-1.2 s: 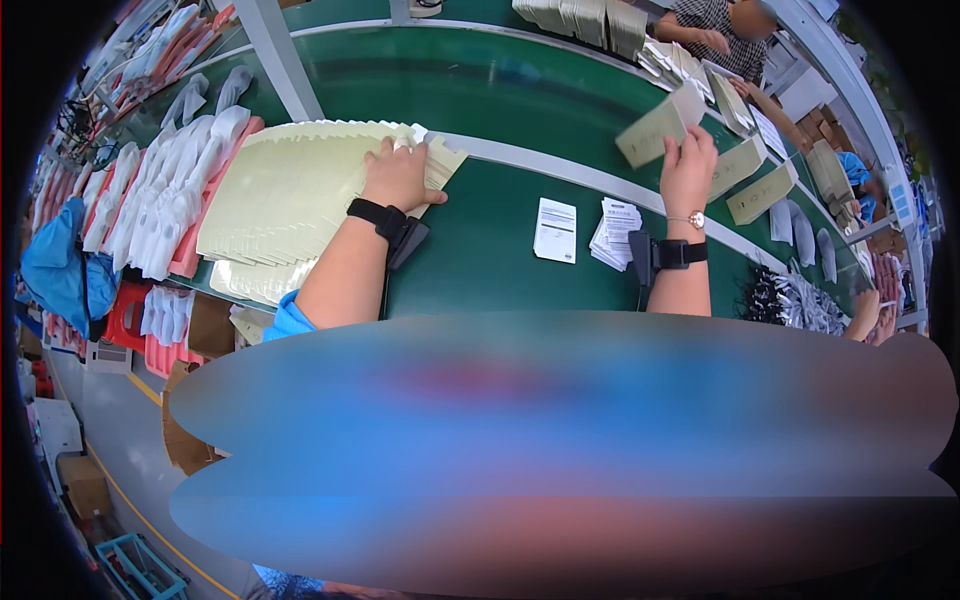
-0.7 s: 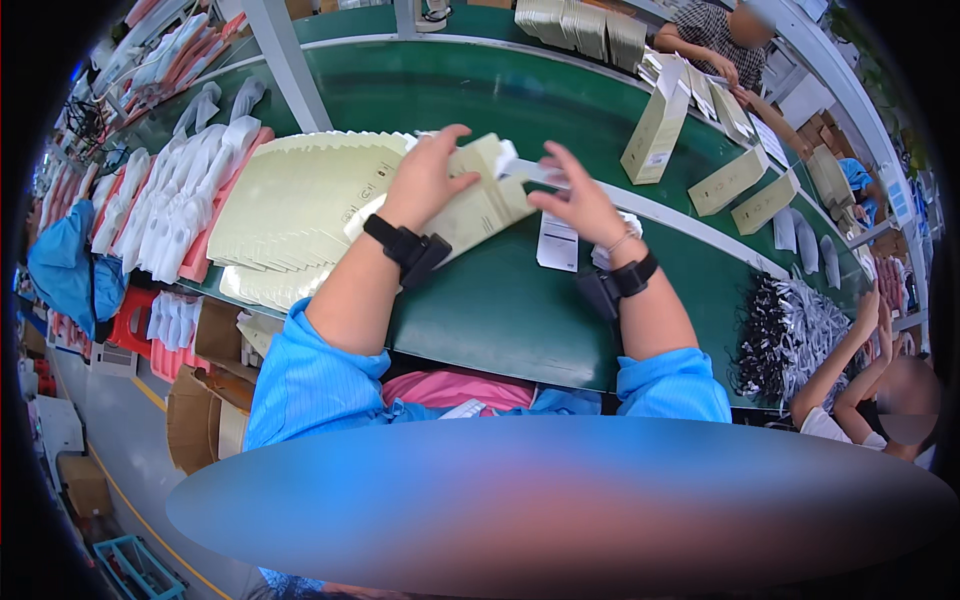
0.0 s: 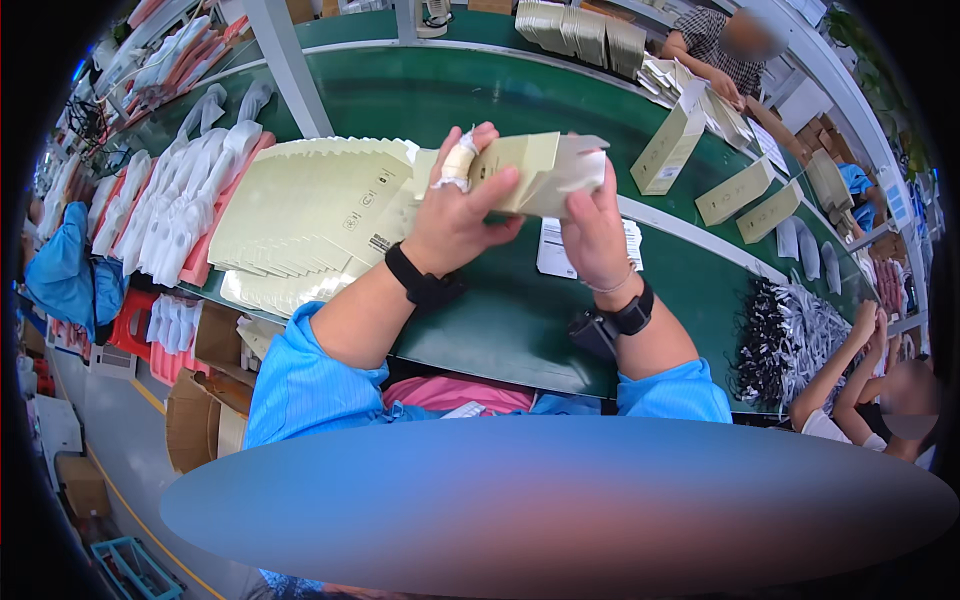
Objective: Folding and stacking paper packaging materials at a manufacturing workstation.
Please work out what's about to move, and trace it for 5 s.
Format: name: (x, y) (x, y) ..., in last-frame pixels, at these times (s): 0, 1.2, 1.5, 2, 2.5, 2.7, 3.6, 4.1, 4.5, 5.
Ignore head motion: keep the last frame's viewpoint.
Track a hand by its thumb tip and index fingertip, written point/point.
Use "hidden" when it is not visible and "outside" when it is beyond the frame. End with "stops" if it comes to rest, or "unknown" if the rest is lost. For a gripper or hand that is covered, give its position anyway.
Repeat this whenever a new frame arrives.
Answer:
pale yellow paper carton: (528, 172) (516, 160) (488, 160) (491, 162) (493, 164) (500, 168) (534, 189) (536, 172) (632, 150) (621, 142)
pale yellow paper carton: hidden hidden hidden hidden hidden hidden (404, 216) (404, 216) (422, 187) (473, 215)
small white printed leaflet: (555, 249) (555, 249) (551, 256) (549, 256) (551, 256) (547, 256) (573, 173) hidden hidden hidden
left hand: (513, 220)/(523, 173) (494, 178)/(451, 112) (487, 167)/(457, 131) (489, 169)/(471, 138) (491, 172)/(474, 139) unknown
right hand: (562, 201)/(571, 137) (531, 223)/(532, 168) (554, 277)/(552, 245) (556, 280)/(559, 256) (555, 275)/(558, 254) (554, 276)/(556, 259) (584, 178)/(593, 168) (561, 191)/(568, 170) (655, 152)/(667, 137) (541, 197)/(546, 157)

